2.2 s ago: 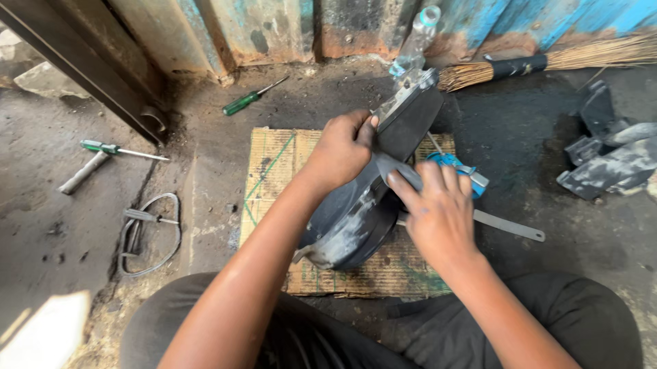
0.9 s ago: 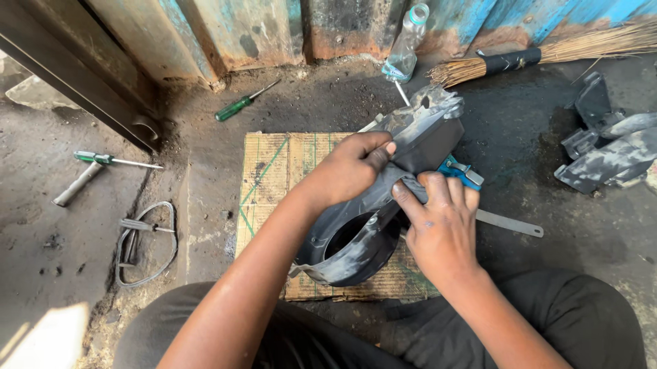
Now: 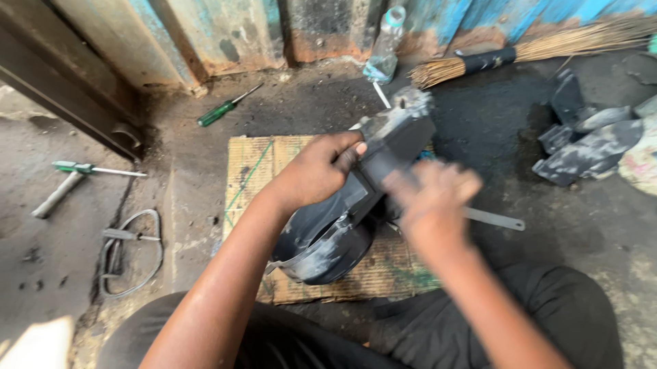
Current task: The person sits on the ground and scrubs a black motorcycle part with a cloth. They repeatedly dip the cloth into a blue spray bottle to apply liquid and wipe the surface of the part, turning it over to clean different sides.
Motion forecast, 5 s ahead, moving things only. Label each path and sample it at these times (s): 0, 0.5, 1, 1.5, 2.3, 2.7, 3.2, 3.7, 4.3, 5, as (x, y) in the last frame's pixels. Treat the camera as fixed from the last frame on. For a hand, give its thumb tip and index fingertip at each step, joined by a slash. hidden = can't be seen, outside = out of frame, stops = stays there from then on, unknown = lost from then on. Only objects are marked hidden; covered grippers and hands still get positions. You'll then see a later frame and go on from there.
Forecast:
grey cloth rag: (388, 170) (396, 186) (382, 179) (418, 158) (441, 190) (430, 191) (440, 196) (425, 202) (423, 202) (375, 179)
left hand: (364, 148)/(361, 152) (368, 146)/(364, 151) (371, 154)/(358, 167) (369, 154)/(362, 169) (353, 146)/(344, 163) (351, 145)/(344, 161) (350, 144)/(345, 161) (355, 150)/(352, 155) (354, 151)/(348, 158) (354, 139)/(346, 147)
right hand: (412, 189)/(388, 178) (410, 199)/(384, 191) (398, 207)/(373, 183) (431, 180)/(408, 147) (467, 171)/(475, 113) (467, 153)/(463, 149) (483, 147)/(475, 128) (434, 156)/(424, 123) (437, 159)/(418, 128) (388, 199)/(362, 173)

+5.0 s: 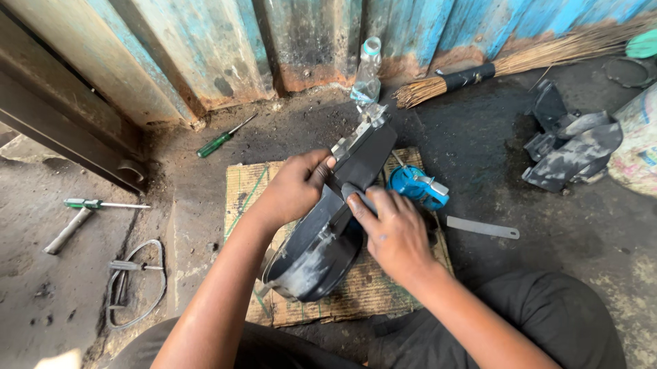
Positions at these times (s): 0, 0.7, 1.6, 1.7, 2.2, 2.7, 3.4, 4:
black motorcycle engine cover: (328, 213) (312, 216) (316, 218) (316, 211) (311, 205) (313, 211) (318, 213) (322, 218)
grey cloth rag: (359, 199) (371, 204) (362, 237) (359, 254) (350, 262) (358, 239) (360, 248) (345, 239)
left hand: (335, 162)/(329, 170) (317, 136)/(323, 168) (278, 128)/(285, 159) (265, 124)/(276, 153) (255, 119)/(265, 145) (260, 121)/(267, 149) (279, 117)/(279, 147) (300, 123)/(298, 154)
right hand: (373, 217)/(346, 194) (389, 217)/(357, 199) (368, 268)/(333, 255) (371, 275)/(336, 264) (359, 284)/(328, 281) (370, 243)/(343, 239) (370, 277)/(342, 265) (379, 261)/(342, 245)

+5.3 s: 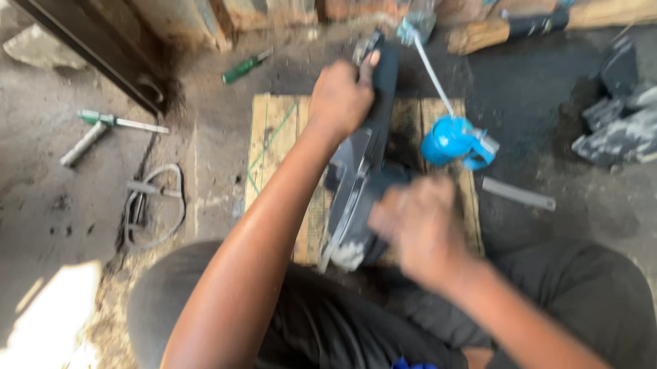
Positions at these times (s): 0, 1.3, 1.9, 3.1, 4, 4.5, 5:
black motorcycle engine cover: (361, 164) (365, 179) (404, 158) (401, 150) (398, 143) (400, 149) (370, 129)
grey cloth rag: hidden (421, 208) (455, 234) (464, 191) (457, 193) (468, 193) (445, 182)
left hand: (377, 50)/(358, 86) (366, 114)/(375, 146) (405, 79)/(407, 99) (376, 77)/(397, 94) (356, 69)/(379, 91) (358, 79)/(387, 97) (305, 86)/(336, 90)
right hand: (393, 224)/(383, 223) (434, 155)/(416, 131) (466, 158)/(443, 134) (475, 219)/(441, 184) (464, 225)/(429, 186) (479, 226)/(445, 187) (447, 196)/(429, 174)

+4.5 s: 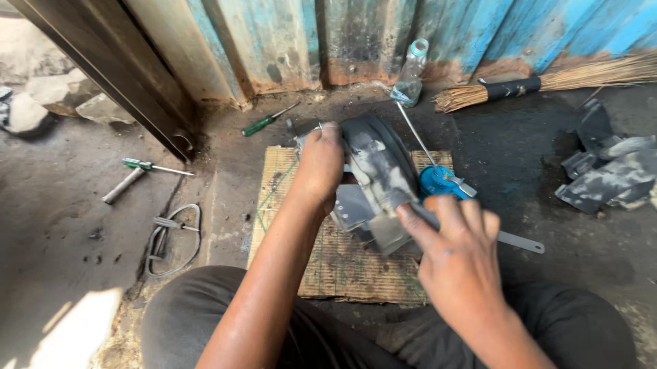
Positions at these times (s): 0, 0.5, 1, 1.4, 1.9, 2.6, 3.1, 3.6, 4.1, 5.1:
black motorcycle engine cover: (370, 179) (344, 162) (345, 119) (321, 121) (327, 130) (315, 198) (303, 202) (317, 208) (317, 208) (305, 200)
grey cloth rag: (419, 212) (401, 204) (415, 261) (403, 244) (413, 244) (374, 171) (356, 161) (375, 152) (382, 158) (424, 222)
left hand: (332, 122)/(358, 136) (290, 127)/(316, 131) (244, 125)/(277, 128) (249, 107)/(280, 121) (217, 97)/(244, 126) (268, 132)/(281, 156) (253, 165)/(264, 162) (282, 147)/(279, 166) (276, 151)/(275, 170) (246, 169)/(256, 167)
right hand: (430, 242)/(398, 207) (405, 217)/(386, 196) (427, 203)/(421, 177) (414, 198)/(403, 174) (420, 184)/(414, 153) (391, 192)/(363, 171) (372, 184)/(346, 157) (384, 170)/(366, 146) (396, 182)/(375, 155) (388, 229)/(381, 197)

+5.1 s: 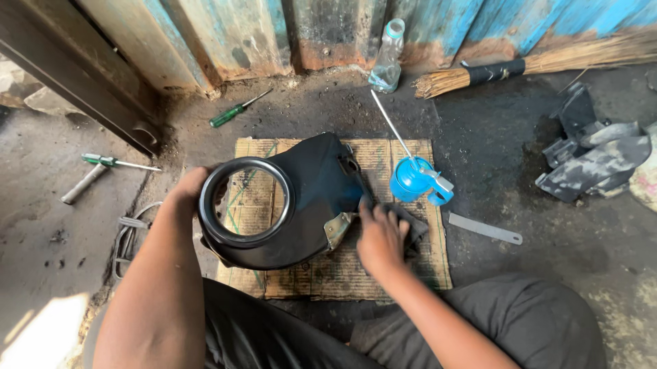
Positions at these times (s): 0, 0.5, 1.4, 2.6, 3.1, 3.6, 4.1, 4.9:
black motorcycle engine cover: (285, 203) (285, 204) (217, 154) (258, 151) (250, 144) (250, 145) (255, 155) (275, 154)
grey cloth rag: (407, 225) (409, 232) (333, 269) (352, 261) (340, 270) (339, 271) (351, 266) (348, 266)
left hand: (221, 173)/(233, 170) (220, 177)/(225, 181) (214, 142)/(244, 160) (282, 151)/(303, 150) (285, 151)/(300, 161) (283, 155)/(302, 159) (280, 158)/(297, 162) (286, 158)/(305, 168)
right hand: (370, 233)/(362, 200) (373, 228)/(367, 199) (342, 240)/(319, 204) (360, 204)/(336, 171) (355, 219)/(331, 188) (354, 225)/(331, 190) (360, 219)/(335, 191) (360, 217)/(334, 185)

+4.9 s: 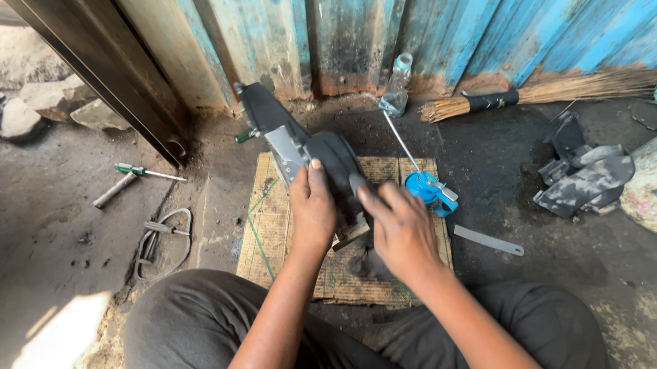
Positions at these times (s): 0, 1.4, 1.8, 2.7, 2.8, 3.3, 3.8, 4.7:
black motorcycle engine cover: (306, 159) (333, 174) (317, 160) (323, 176) (321, 186) (322, 176) (319, 184) (316, 183)
grey cloth rag: (368, 258) (373, 208) (367, 198) (384, 234) (408, 226) (413, 247) (455, 189) (444, 222)
left hand: (316, 163)/(331, 173) (297, 157)/(318, 155) (267, 155)/(290, 146) (278, 150)/(300, 149) (267, 144)/(289, 145) (280, 152)/(295, 156) (273, 166)/(278, 176) (256, 195)/(252, 199)
right hand: (378, 217)/(357, 186) (384, 237)/(353, 204) (382, 226)/(350, 198) (407, 206)/(389, 163) (431, 202)/(430, 153) (450, 178)/(439, 172) (506, 160)/(507, 155) (475, 177)/(470, 164)

